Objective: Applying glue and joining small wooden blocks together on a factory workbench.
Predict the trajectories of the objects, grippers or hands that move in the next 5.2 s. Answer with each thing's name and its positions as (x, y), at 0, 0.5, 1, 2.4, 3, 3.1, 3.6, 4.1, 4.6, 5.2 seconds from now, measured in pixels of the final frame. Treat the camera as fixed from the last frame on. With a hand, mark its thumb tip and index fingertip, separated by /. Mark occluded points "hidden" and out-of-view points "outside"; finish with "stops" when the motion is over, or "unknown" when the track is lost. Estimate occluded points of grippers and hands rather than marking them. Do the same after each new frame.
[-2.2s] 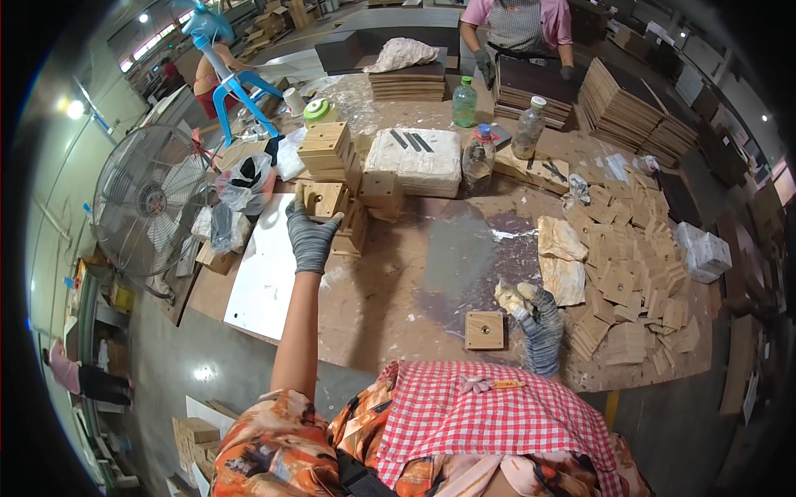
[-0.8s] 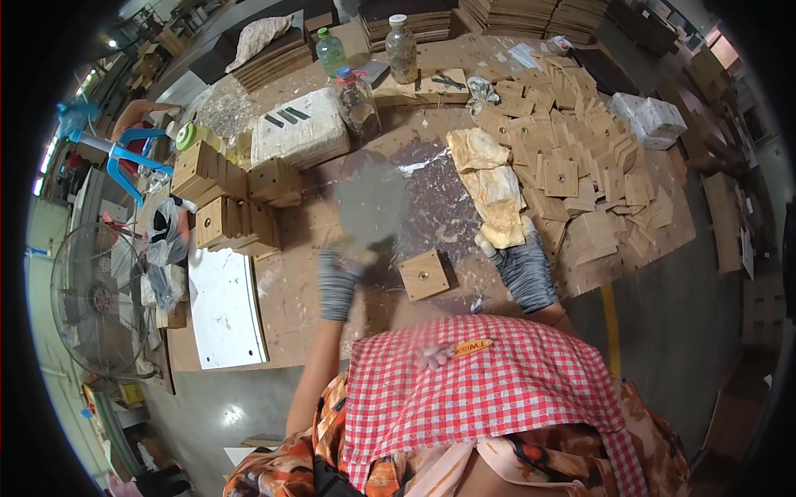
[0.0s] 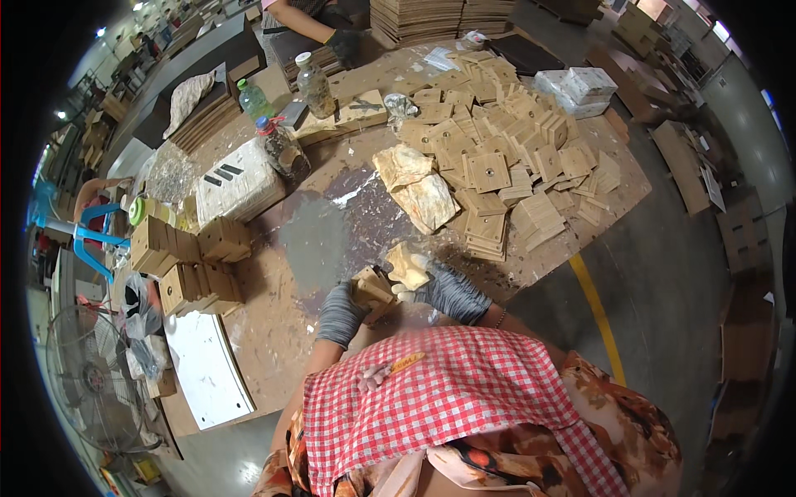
square wooden block with holes: (374, 288) (373, 260) (358, 258) (328, 239) (329, 240) (332, 248) (349, 248) (337, 237) (341, 243) (334, 246)
small stained yellowish rag: (407, 266) (410, 227) (373, 245) (360, 250) (377, 220) (384, 217) (393, 224) (369, 220) (358, 234) (371, 212)
left hand: (374, 305)/(354, 281) (379, 271)/(376, 259) (378, 270)/(371, 253) (313, 245)/(327, 232) (312, 245)/(329, 230) (313, 250)/(329, 232) (341, 259)/(341, 249) (348, 270)/(345, 258) (371, 275)/(352, 253) (331, 262)/(334, 254)
right hand: (419, 257)/(401, 262) (430, 219)/(404, 216) (379, 255)/(369, 229) (364, 265)/(352, 244) (383, 229)/(374, 206) (388, 222)/(384, 201) (406, 220)/(394, 216) (381, 223)/(367, 204) (374, 250)/(364, 218) (383, 227)/(379, 196)

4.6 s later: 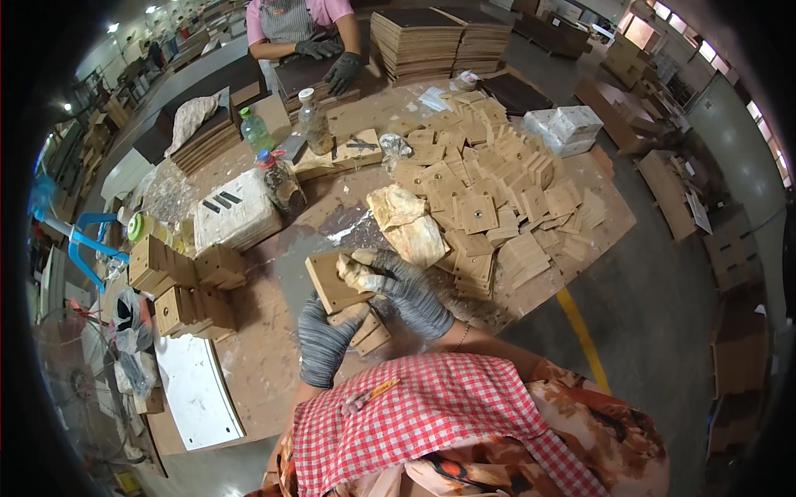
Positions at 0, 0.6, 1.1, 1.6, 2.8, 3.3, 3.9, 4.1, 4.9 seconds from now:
square wooden block with holes: (338, 280) (334, 282) (333, 274) (337, 279) (337, 287) (341, 299) (336, 298) (339, 301) (354, 301)
small stained yellowish rag: (354, 272) (368, 252) (366, 275) (391, 248) (395, 247) (371, 282) (369, 265) (359, 282) (358, 283)
left hand: (365, 311)/(348, 290) (328, 297)/(331, 289) (333, 294)/(334, 286) (322, 292)/(335, 279) (324, 300)/(330, 276) (335, 306)/(338, 282) (346, 311)/(333, 289) (350, 315)/(337, 290) (364, 318)/(353, 299)
right hand: (369, 288)/(360, 257) (379, 267)/(376, 237) (373, 292)/(363, 271) (404, 254)/(401, 233) (403, 270)/(402, 242) (390, 285)/(373, 263) (395, 279)/(381, 241) (380, 291)/(364, 261) (371, 294)/(360, 267)

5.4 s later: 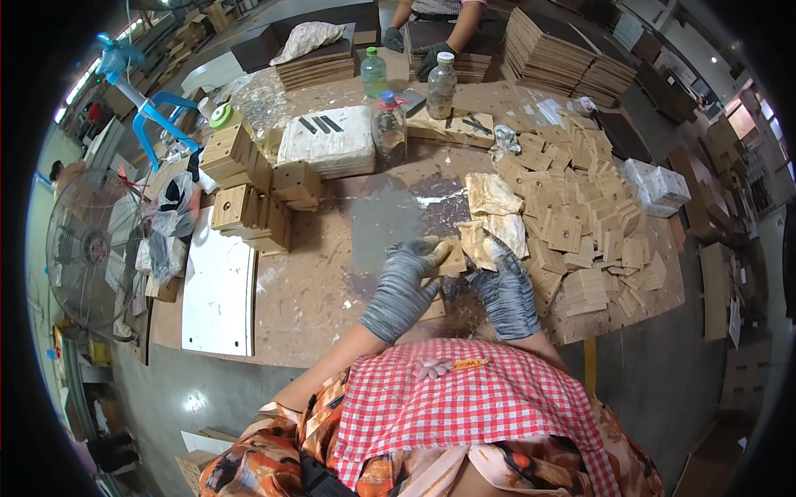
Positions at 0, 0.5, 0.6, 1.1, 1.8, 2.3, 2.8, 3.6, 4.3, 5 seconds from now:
square wooden block with holes: (445, 256) (442, 233) (442, 233) (428, 224) (433, 249) (413, 241) (429, 251) (430, 258) (420, 256) (426, 277)
small stained yellowish rag: (476, 242) (476, 236) (473, 233) (456, 255) (485, 229) (454, 267) (451, 238) (468, 248) (437, 261) (496, 247)
left hand: (442, 277)/(451, 245) (432, 251)/(395, 209) (436, 252)/(406, 212) (415, 234)/(411, 232) (426, 243)/(420, 233) (406, 238)/(401, 225) (448, 273)/(438, 257) (414, 245)/(438, 238) (417, 249)/(449, 246) (398, 232)/(473, 259)
right hand: (489, 252)/(478, 236) (486, 251)/(481, 225) (485, 244)/(479, 218) (441, 285)/(434, 261) (498, 236)/(492, 214) (466, 281)/(461, 263) (452, 258)/(447, 236) (475, 255)/(474, 235) (435, 302)/(424, 290) (503, 247)/(500, 231)

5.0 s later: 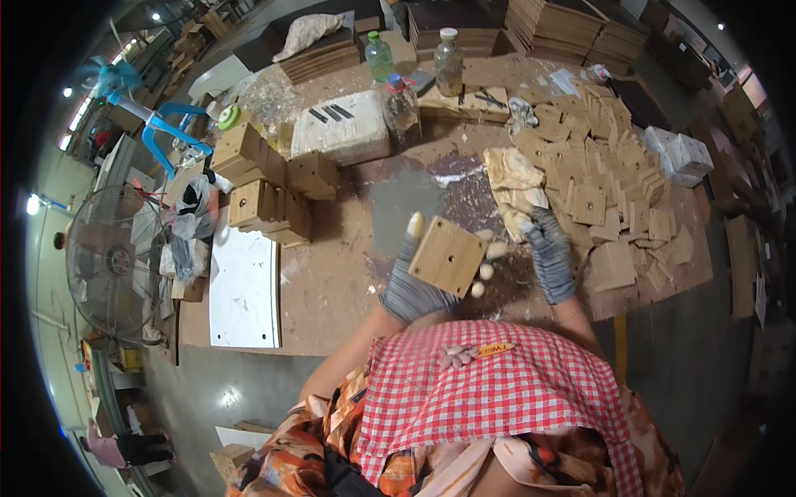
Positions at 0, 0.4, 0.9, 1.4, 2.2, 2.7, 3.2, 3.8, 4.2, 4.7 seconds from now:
square wooden block with holes: (446, 257) (445, 259) (441, 265) (444, 263) (454, 247) (412, 234) (421, 234) (421, 237) (425, 233) (403, 233)
small stained yellowish rag: (517, 222) (490, 261) (500, 263) stops
clear plastic bottle with blue cap: (400, 109) (400, 109) (400, 109) (400, 116) (465, 148) (443, 197) stops
putty-coated spatula: hidden hidden hidden hidden hidden hidden (456, 111) (418, 120) (416, 120) (426, 130)
left hand: (415, 213)/(493, 236) (436, 253)/(455, 249) (433, 256)/(432, 261) (434, 252)/(434, 259) (448, 243)/(453, 243) (410, 233)/(411, 229) (418, 229)/(420, 229) (419, 238)/(410, 227) (423, 238)/(413, 228) (397, 224)/(401, 222)
right hand: (524, 222)/(521, 206) (489, 266)/(491, 258) (506, 187)/(501, 176) (378, 80)/(385, 64) (523, 101)/(523, 105) (452, 122)/(458, 116) (450, 114)/(459, 104) (418, 116)/(421, 114) (418, 117)/(420, 115) (441, 133)/(435, 133)

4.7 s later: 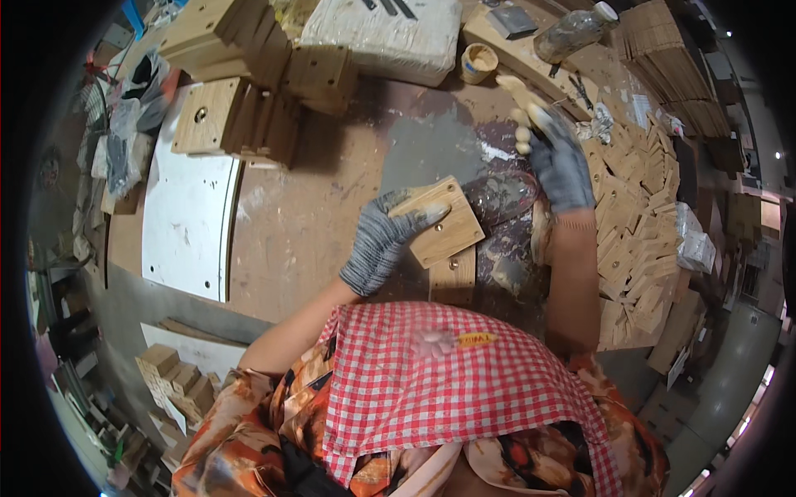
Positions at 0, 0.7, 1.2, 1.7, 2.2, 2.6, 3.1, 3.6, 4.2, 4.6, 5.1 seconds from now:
square wooden block with holes: (438, 224) (456, 259) (456, 259) (456, 260) (458, 249) (467, 199) (420, 198) (402, 201) (415, 187) (439, 188) (464, 206)
putty-coated spatula: (519, 96) (512, 226) (516, 224) (519, 219) (537, 203) (569, 207) (573, 204) (576, 206) (573, 207) (538, 215) (541, 185)
left hand: (438, 213)/(436, 202) (472, 244)/(460, 229) (471, 244)/(458, 232) (470, 246)/(458, 237) (466, 234)/(458, 228) (437, 208)/(445, 200) (410, 193)/(435, 195) (430, 205)/(420, 229) (425, 192)/(439, 213) (424, 202)/(446, 207) (440, 203)/(452, 228)
right hand: (539, 115)/(525, 103) (534, 242)/(538, 231) (539, 240)/(542, 230) (539, 240)/(542, 225) (550, 232)/(553, 217) (566, 238)/(565, 226) (562, 235)/(561, 228) (562, 239)/(563, 232) (559, 238)/(560, 230) (548, 247)/(547, 231) (518, 244)/(544, 204)

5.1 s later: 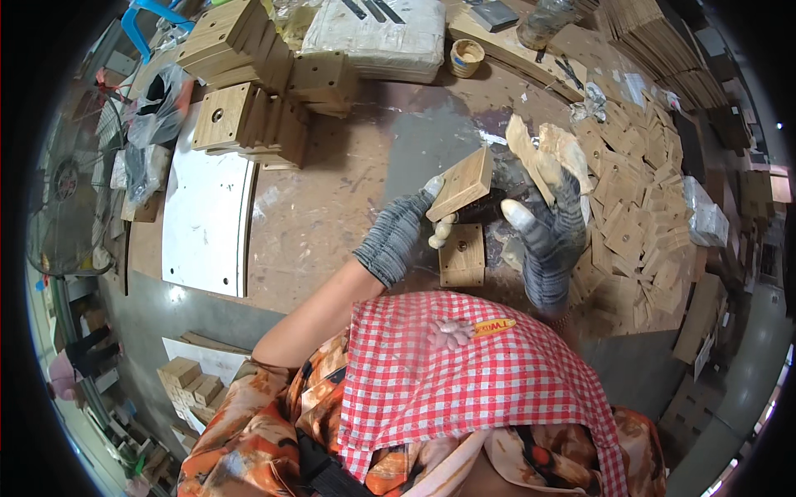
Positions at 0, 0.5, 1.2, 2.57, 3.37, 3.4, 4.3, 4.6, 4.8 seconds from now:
square wooden block with holes: (461, 184) (461, 194) (465, 188) (484, 217) (448, 195) (448, 195) (449, 198) (449, 199) (450, 207)
putty-coated spatula: (526, 149) (467, 160) (489, 207) (519, 165) (471, 213) (471, 214) (469, 212) (468, 210) (476, 206)
left hand: (439, 183)/(453, 206) (435, 180)/(437, 170) (450, 203)/(449, 174) (463, 222)/(452, 209) (454, 214)/(436, 184) (455, 215)/(436, 184) (452, 220)/(438, 174) stops
right hand: (512, 206)/(533, 167) (480, 215)/(487, 175) (503, 228)/(512, 209) (520, 198)/(522, 165) (489, 238)/(496, 215) (488, 238)/(494, 215) (489, 239)/(493, 218) (490, 239)/(495, 218) (501, 231)/(506, 213)

